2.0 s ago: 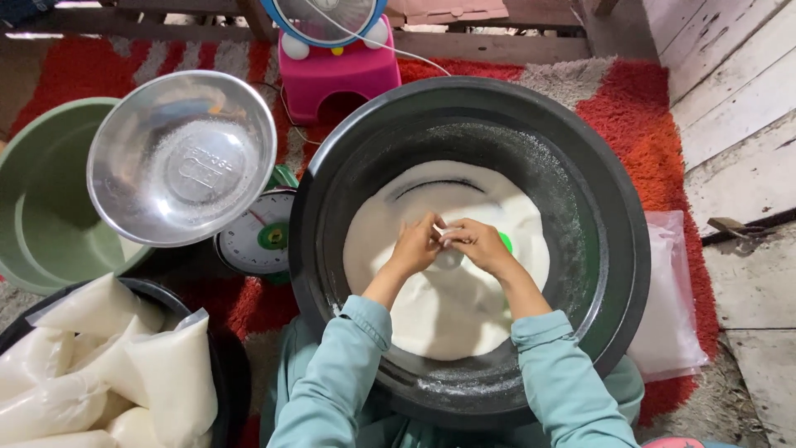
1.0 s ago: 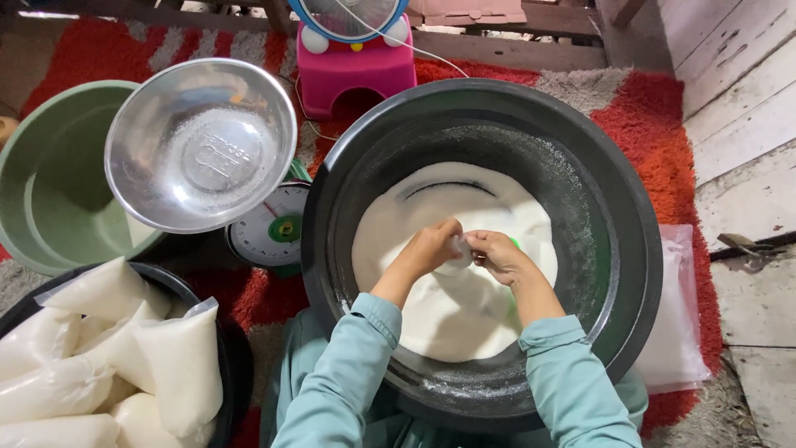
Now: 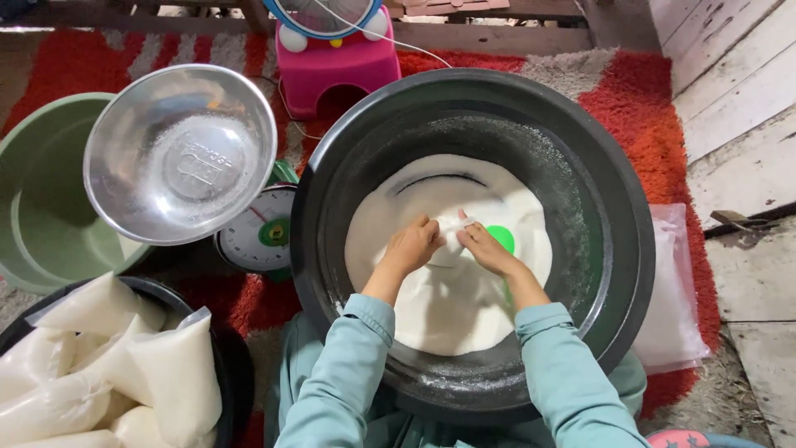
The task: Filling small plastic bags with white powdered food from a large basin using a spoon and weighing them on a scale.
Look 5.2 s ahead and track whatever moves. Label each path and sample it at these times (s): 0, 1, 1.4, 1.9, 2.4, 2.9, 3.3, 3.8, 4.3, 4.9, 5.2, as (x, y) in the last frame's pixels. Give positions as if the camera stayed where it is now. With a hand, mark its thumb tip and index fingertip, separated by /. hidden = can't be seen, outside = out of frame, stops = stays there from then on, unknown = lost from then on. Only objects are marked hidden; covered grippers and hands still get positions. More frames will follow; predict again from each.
small clear plastic bag of white powder: (449, 245) (457, 251) (456, 250) (454, 249) (457, 247) (456, 249) (456, 250) (457, 242) (454, 225) (458, 208) (459, 218)
left hand: (440, 241)/(432, 240) (454, 247)/(451, 248) (449, 246)/(446, 247) (450, 240)/(449, 231) (452, 244)/(446, 226) (450, 240)/(444, 234) (455, 243)/(447, 238) (442, 244)/(438, 242) (425, 206)/(420, 220) (480, 236)/(454, 184) (479, 248)/(464, 190)
right hand: (458, 233)/(455, 236) (458, 228)/(459, 228) (460, 234)/(463, 230) (458, 247)/(453, 242) (462, 237)/(466, 230) (462, 237)/(455, 239) (459, 236)/(456, 237) (467, 234)/(467, 226) (448, 247)/(457, 202) (472, 226)/(482, 189) (471, 225)/(461, 195)

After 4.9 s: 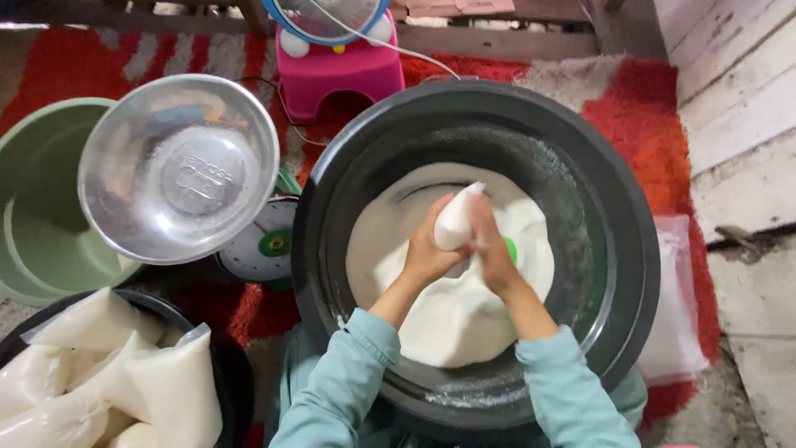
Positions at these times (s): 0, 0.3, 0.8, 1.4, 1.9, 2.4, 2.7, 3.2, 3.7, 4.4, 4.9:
small clear plastic bag of white powder: (456, 219) (457, 230) (467, 239) (467, 238) (468, 234) (298, 300) (61, 274) (62, 263) (95, 242) stops
small clear plastic bag: hidden hidden hidden hidden hidden hidden hidden hidden hidden (624, 293) (643, 300)
left hand: (479, 251)/(451, 198) (478, 262)/(462, 203) (475, 265)/(461, 215) (471, 259)/(451, 199) (471, 255)/(445, 198) (226, 297)/(257, 276) outside/(6, 264) (5, 264)/(36, 263) outside (359, 255)/(359, 232) (381, 258)/(387, 239)
right hand: (470, 239)/(480, 202) (469, 242)/(460, 209) (544, 212)/(545, 179) (539, 209)/(554, 187) (479, 221)/(474, 196) (476, 224)/(470, 218) (488, 223)/(483, 212) (500, 224)/(499, 215) (587, 251)/(591, 238) (597, 338)/(604, 339) (681, 339)/(672, 344)

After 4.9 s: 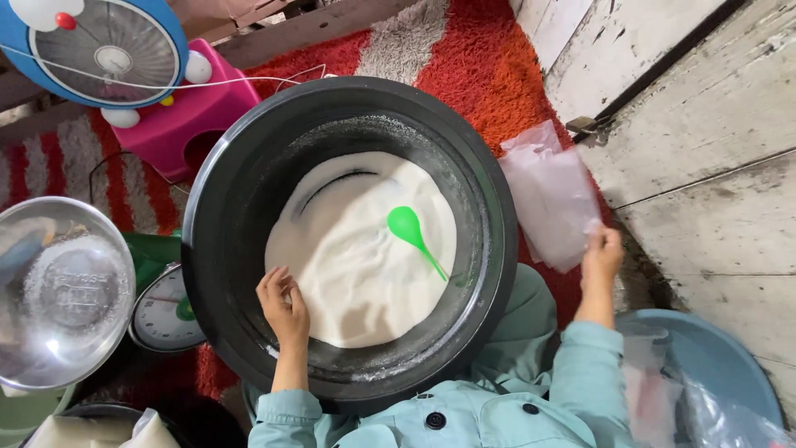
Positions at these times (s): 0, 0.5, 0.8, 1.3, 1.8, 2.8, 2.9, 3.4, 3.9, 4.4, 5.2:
small clear plastic bag: (555, 205) (390, 215) (347, 196) (357, 201) (293, 198) (235, 194) (238, 195) (226, 198) (255, 198) (304, 198) (323, 203)
green plastic spoon: (407, 228) (407, 228) (407, 228) (407, 228) (409, 215) (365, 203) (359, 200) (324, 203) (345, 219) (370, 240) (339, 199)
left hand: (291, 286)/(286, 267) (312, 223)/(340, 216) (306, 205)/(300, 195) (350, 213)/(343, 208) (274, 220)/(283, 204) (243, 223)/(217, 195) (246, 225)/(220, 196) (235, 226)/(207, 197) (259, 227)/(236, 187) (304, 227)/(289, 186) (322, 225)/(309, 183)
right hand: (595, 227)/(592, 233) (435, 220)/(424, 220) (403, 185)/(404, 185) (363, 196)/(365, 201) (406, 223)/(423, 211) (386, 204)/(391, 194) (382, 204)/(390, 204) (353, 209)/(345, 202) (361, 278)/(357, 273) (397, 237)/(390, 241) (356, 217)/(355, 208)

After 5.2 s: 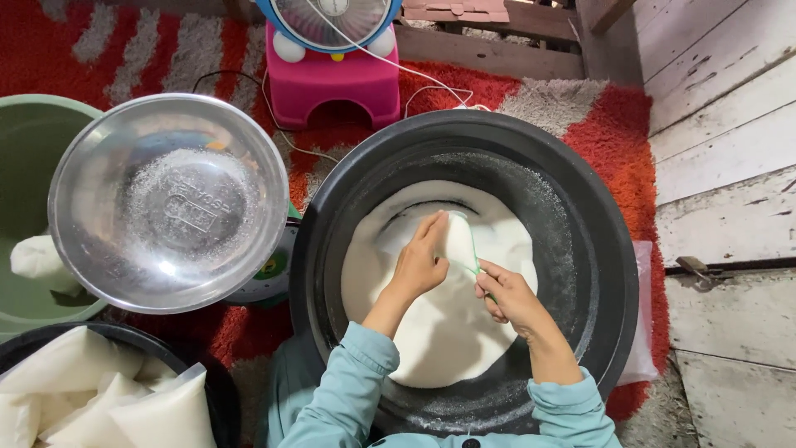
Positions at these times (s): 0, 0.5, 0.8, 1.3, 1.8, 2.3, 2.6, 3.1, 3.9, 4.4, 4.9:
small clear plastic bag: (449, 243) (446, 243) (447, 242) (443, 242) (436, 236) (437, 234) (438, 236) (446, 251) (441, 245) (429, 232) (426, 235)
green plastic spoon: (461, 245) (460, 242) (460, 241) (456, 239) (492, 251) (440, 317) (473, 302) (476, 255) (461, 239) (462, 271) (426, 310)
left hand: (436, 263)/(445, 216) (436, 262)/(446, 216) (435, 261)/(445, 216) (435, 260)/(444, 215) (424, 250)/(437, 211) (429, 258)/(441, 214) (429, 259)/(444, 211) (438, 266)/(454, 219) (435, 263)/(446, 216) (416, 243)/(425, 203) (414, 244)/(424, 207)
right hand: (480, 277)/(473, 262) (474, 271)/(473, 254) (475, 273)/(474, 255) (470, 276)/(467, 250) (523, 284)/(519, 263) (454, 339)/(442, 332) (520, 321)/(505, 304) (521, 275)/(510, 264) (495, 260)/(491, 251) (485, 289)/(493, 288) (455, 329)/(450, 334)

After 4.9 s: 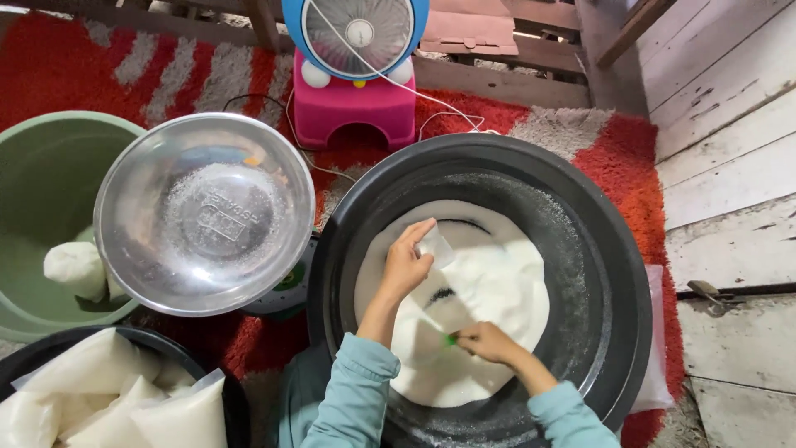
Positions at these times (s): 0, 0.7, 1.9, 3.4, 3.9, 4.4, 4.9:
small clear plastic bag: (437, 250) (459, 264) (463, 260) (453, 253) (457, 255) (472, 263) (476, 267)
green plastic spoon: (434, 326) (497, 260) (480, 243) (480, 281) (452, 332) (527, 259) (504, 251)
left hand: (424, 259)/(434, 223) (450, 277)/(461, 238) (448, 270)/(455, 234) (435, 258)/(447, 228) (442, 268)/(455, 231) (459, 281)/(468, 238) (466, 282)/(469, 243)
right hand: (463, 345)/(458, 350) (533, 311)/(527, 289) (498, 305)/(502, 275) (497, 300)/(501, 306) (490, 344)/(476, 340) (556, 307)/(548, 289) (529, 306)/(528, 285)

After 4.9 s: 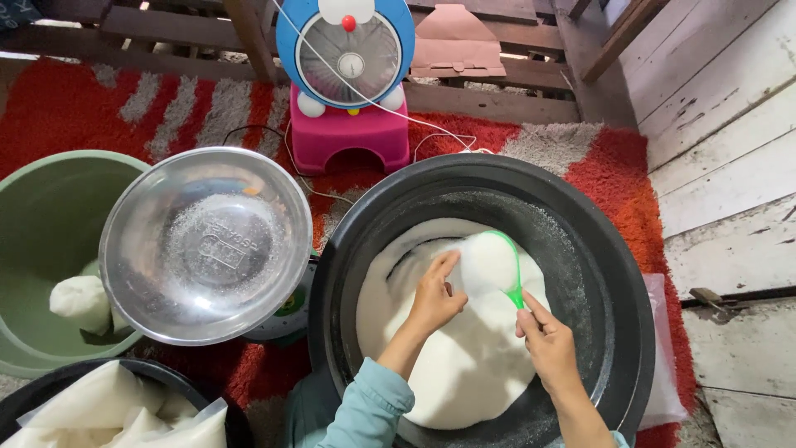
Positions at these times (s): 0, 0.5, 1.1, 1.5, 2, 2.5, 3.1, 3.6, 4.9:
green plastic spoon: (495, 263) (492, 263) (509, 284) (430, 367) (488, 334) (509, 264) (492, 264) (484, 267) (472, 271)
left hand: (459, 296)/(460, 256) (457, 296)/(459, 255) (443, 288)/(451, 252) stops
right hand: (522, 317)/(520, 296) (512, 322)/(517, 294) (534, 327)/(536, 308) (464, 379)/(454, 378) (536, 355)/(519, 344) (538, 312)/(534, 295) (514, 318)/(511, 298) (506, 319)/(505, 298) (489, 313)/(491, 294)

